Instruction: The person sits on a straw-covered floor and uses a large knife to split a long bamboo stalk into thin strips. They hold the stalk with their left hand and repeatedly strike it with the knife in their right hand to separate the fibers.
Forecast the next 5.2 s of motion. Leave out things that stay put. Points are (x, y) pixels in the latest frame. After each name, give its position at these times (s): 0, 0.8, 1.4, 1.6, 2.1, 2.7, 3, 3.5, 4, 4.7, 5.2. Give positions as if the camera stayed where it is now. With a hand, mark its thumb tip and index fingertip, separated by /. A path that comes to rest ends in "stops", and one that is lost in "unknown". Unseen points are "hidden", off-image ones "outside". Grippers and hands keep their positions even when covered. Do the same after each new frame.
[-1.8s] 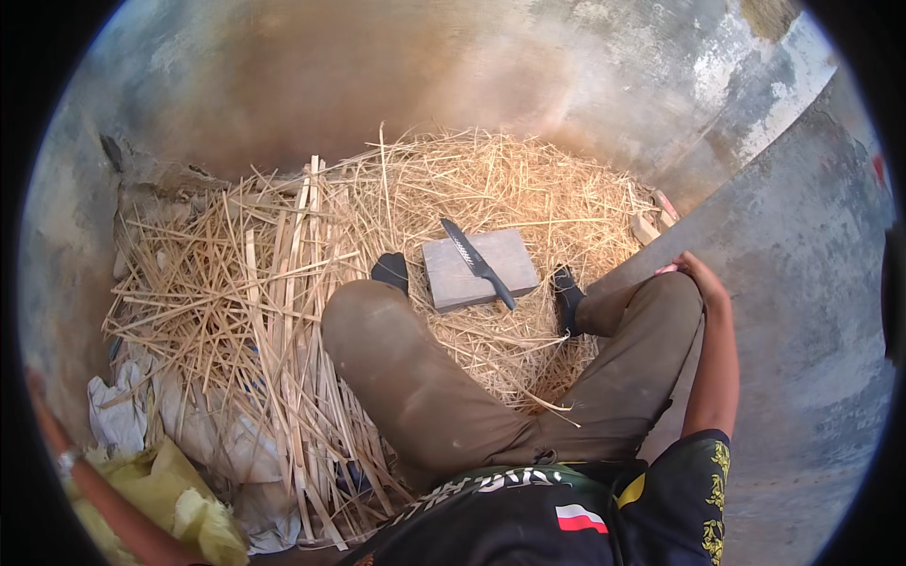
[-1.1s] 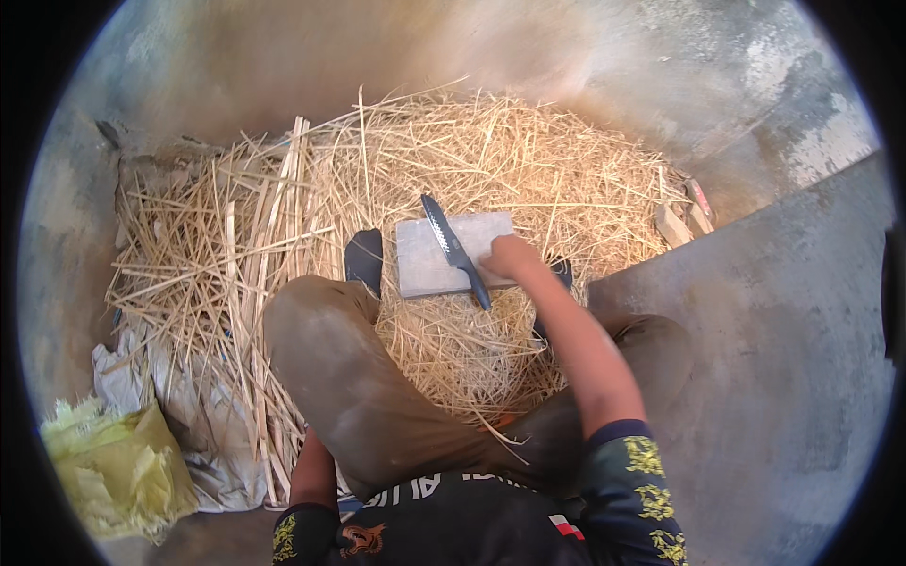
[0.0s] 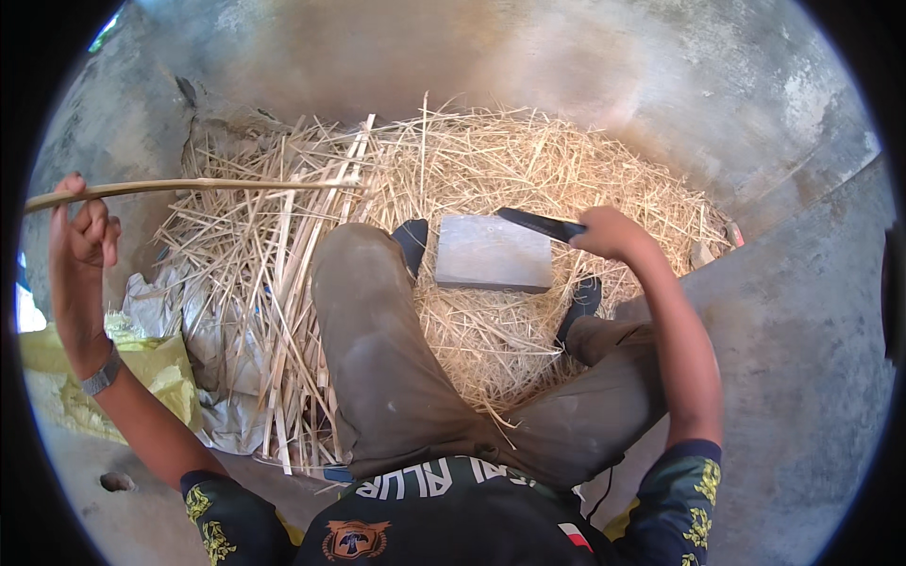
large black knife: (552, 226) (646, 243) (646, 236) (642, 243) (630, 243) (629, 248) (630, 247) (630, 255) (621, 257) (615, 257) (614, 262)
wide flat bamboo slat: hidden (266, 227) (266, 227) (266, 227) (266, 227) (266, 227) (266, 227) (266, 227) (227, 263) (253, 268) (119, 212)
long narrow bamboo strip: (191, 185) (266, 298) (285, 315) (297, 328) (309, 305) (287, 261) (293, 288) stops
left hand: (62, 215)/(94, 186) (334, 367)/(326, 366) (269, 338)/(262, 344) (270, 337)/(277, 350) (274, 356)/(278, 366) (220, 341)/(215, 342) (265, 362)/(252, 343) (294, 370)/(296, 371) (223, 331)/(213, 321) (270, 328)/(264, 341) (142, 217)/(144, 231)
right hand: (580, 241)/(588, 235) (671, 284)/(678, 296) (672, 282)/(680, 296) (673, 287)/(681, 301) (665, 285)/(674, 297) (660, 287)/(668, 299) (661, 289)/(670, 298) (662, 290)/(674, 300) (657, 291)/(672, 299) (651, 291)/(665, 293) (648, 293)/(661, 291)

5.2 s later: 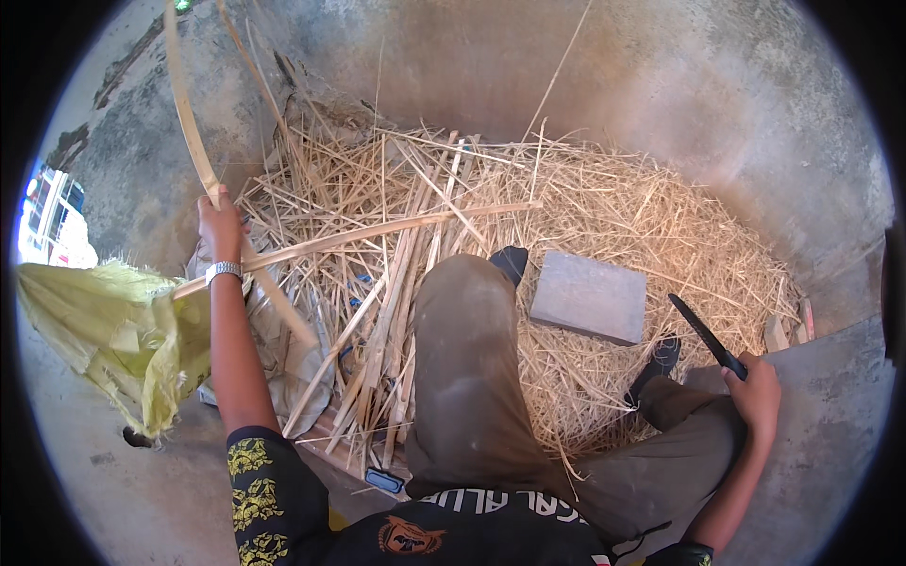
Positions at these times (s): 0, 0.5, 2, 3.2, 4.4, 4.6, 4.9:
large black knife: (708, 335) (711, 321) (628, 193) (605, 189) (608, 201) (669, 199) (802, 255)
wide flat bamboo slat: (210, 184) (194, 130) (556, 159) (562, 187) (562, 192) (613, 200) (707, 208)
left hand: (228, 186)/(229, 200) (206, 119)/(212, 124) (574, 180)/(530, 153) (634, 250)/(617, 215) (645, 246)/(632, 216) (605, 217)/(590, 197) (548, 181)/(526, 168)
right hand: (730, 372)/(741, 371) (730, 360)/(741, 365) (648, 234)/(651, 223) (622, 214)/(627, 219) (629, 238)/(638, 246) (700, 240)/(713, 245) (822, 314)/(830, 319)

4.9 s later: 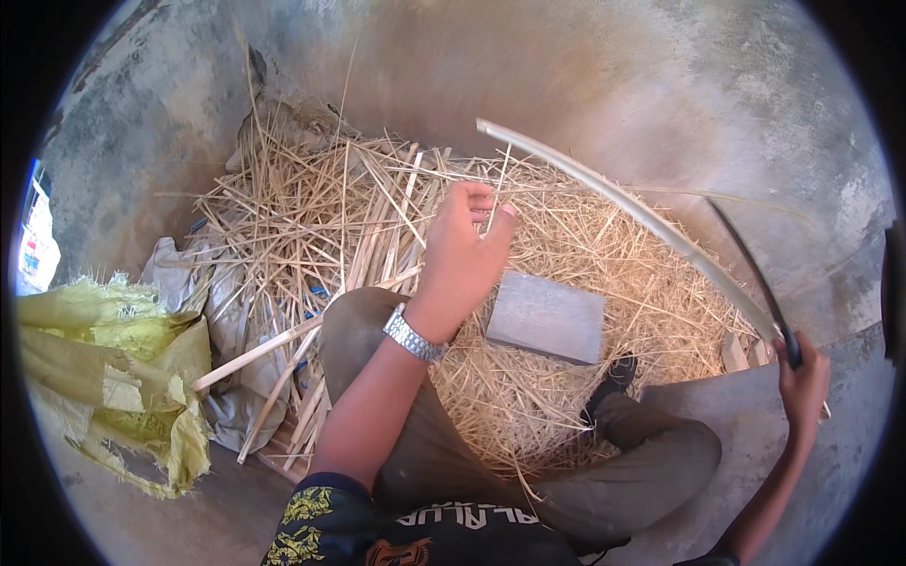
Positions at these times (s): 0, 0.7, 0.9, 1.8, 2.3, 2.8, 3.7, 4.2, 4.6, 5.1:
large black knife: (763, 283) (625, 298) (648, 286) (610, 307) (580, 314) (567, 306) (576, 313) (704, 310) (562, 327) (550, 331)
wide flat bamboo slat: (665, 229) (451, 167) (528, 165) (681, 156) (691, 171) (670, 176) (674, 201) (640, 213) (637, 217) (651, 217)
left hand: (511, 210)/(488, 195) outside outside/(488, 47) (728, 38)/(693, 92) (736, 51)/(713, 117) (718, 33)/(691, 93) (711, 24)/(679, 105) (643, 4)/(647, 116) (630, 7)/(642, 126) (706, 33)/(666, 111)
right hand: (782, 339)/(790, 343) (646, 361)/(652, 356) (642, 354)/(638, 372) (592, 349)/(576, 352) (595, 365)/(578, 372) (547, 357)/(537, 380) (553, 373)/(541, 393) (651, 387)/(624, 395) (547, 383)/(535, 403) (540, 385)/(534, 397)

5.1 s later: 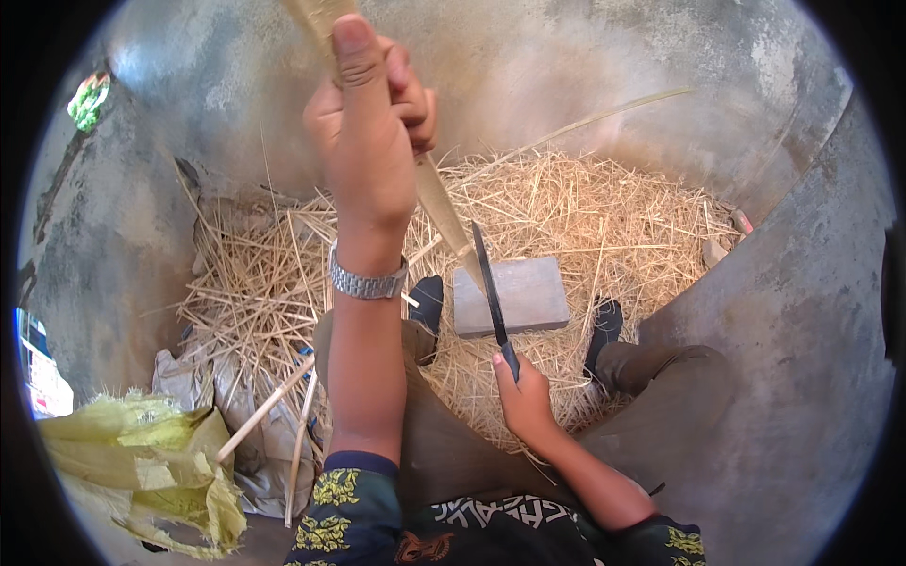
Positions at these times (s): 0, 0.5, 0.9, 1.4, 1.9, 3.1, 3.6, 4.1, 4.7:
large black knife: (494, 301) (523, 294) (552, 239) (498, 287) (495, 316) (487, 303) (487, 290) (484, 276) (508, 286)
wide flat bamboo slat: (413, 156) (440, 164) (423, 161) (429, 160) (429, 172) (428, 161) (379, 173) (387, 181) (402, 179)
left hand: (338, 18)/(399, 74) (359, 9)/(432, 67) (340, 26)/(433, 64) (355, 27)/(433, 55) (339, 39)/(415, 61) (332, 43)/(399, 76) (257, 72)/(326, 89) (238, 85)/(324, 115) (272, 63)/(363, 91)
right hand: (501, 353)/(505, 367) (527, 343)/(522, 367) (574, 294)/(574, 333) (506, 317)/(507, 347) (494, 335)/(503, 345) (485, 325)/(488, 337) (488, 325)/(491, 342) (491, 315)/(498, 341) (509, 325)/(508, 346)

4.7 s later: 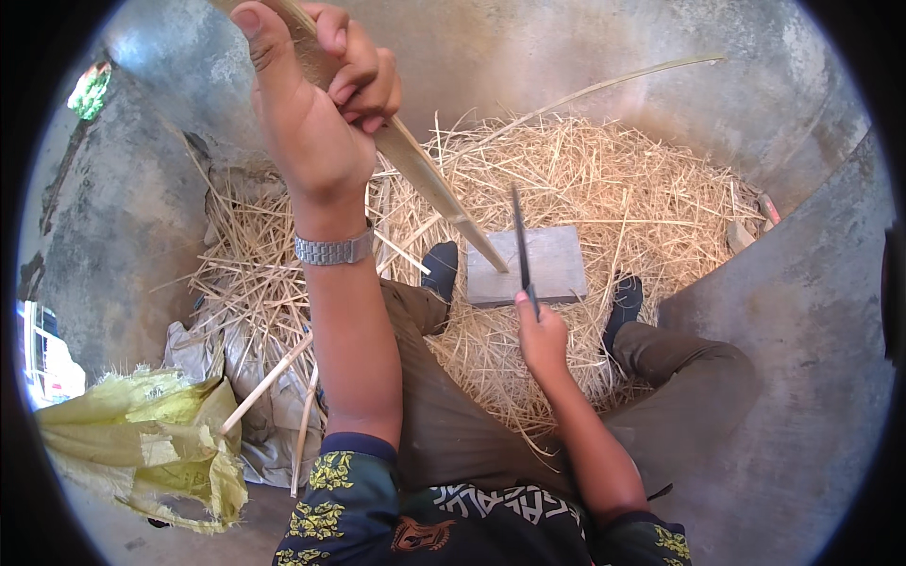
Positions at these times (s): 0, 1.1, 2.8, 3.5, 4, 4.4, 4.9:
large black knife: (525, 258) (607, 215) (582, 220) (503, 248) (511, 227) (514, 275) (487, 255)
wide flat bamboo slat: (389, 134) (425, 133) (390, 142) (388, 138) (415, 159) (422, 153) (406, 147)
left hand: (232, 21)/(343, 39) outside/(377, 15) (243, 2)/(331, 38) (263, 2)/(361, 42) outside/(417, 31) outside/(416, 35) outside/(386, 33)
right hand: (524, 299)/(522, 322) (542, 287)/(530, 317) (532, 291)/(518, 313) (517, 290)/(513, 310) (520, 286)/(521, 311) (514, 304)/(513, 328) (501, 304)/(504, 327)

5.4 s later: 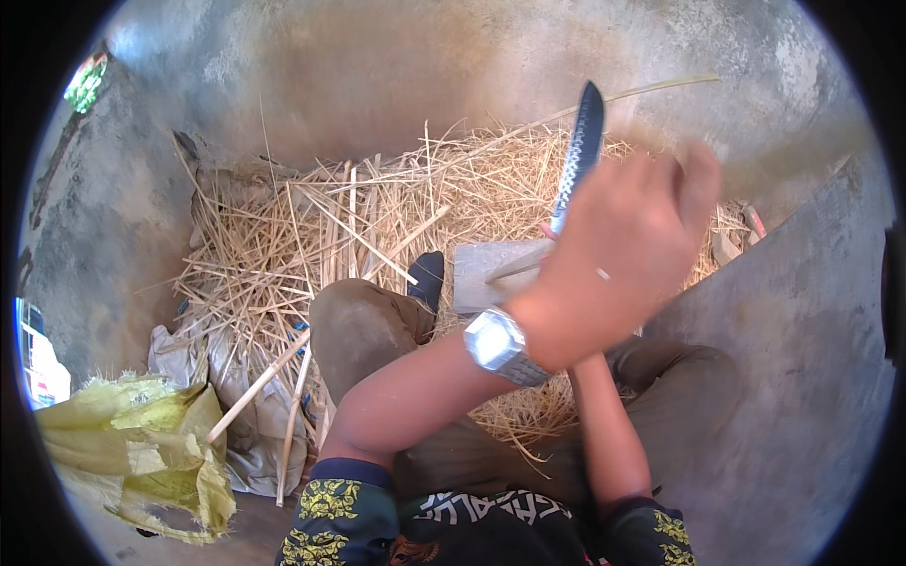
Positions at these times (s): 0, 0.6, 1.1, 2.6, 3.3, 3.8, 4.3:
large black knife: (576, 170) (590, 220) (607, 145) (574, 238) (512, 263) (558, 254) (532, 206)
wide flat bamboo slat: (701, 184) (669, 293) (702, 172) (530, 128) (491, 137) (518, 104) (519, 82)
left hand: (674, 209)/(684, 160) (672, 314)/(688, 287) (660, 204)/(674, 163) (537, 120)/(512, 88) (501, 96)/(468, 72) (523, 113)/(498, 88) (537, 100)/(500, 89)
right hand: (517, 271)/(535, 240) (555, 261)/(549, 259) (559, 266)/(563, 268) (553, 310)/(541, 326) (517, 314)/(517, 331) (543, 288)/(537, 311) (503, 222)/(515, 226)

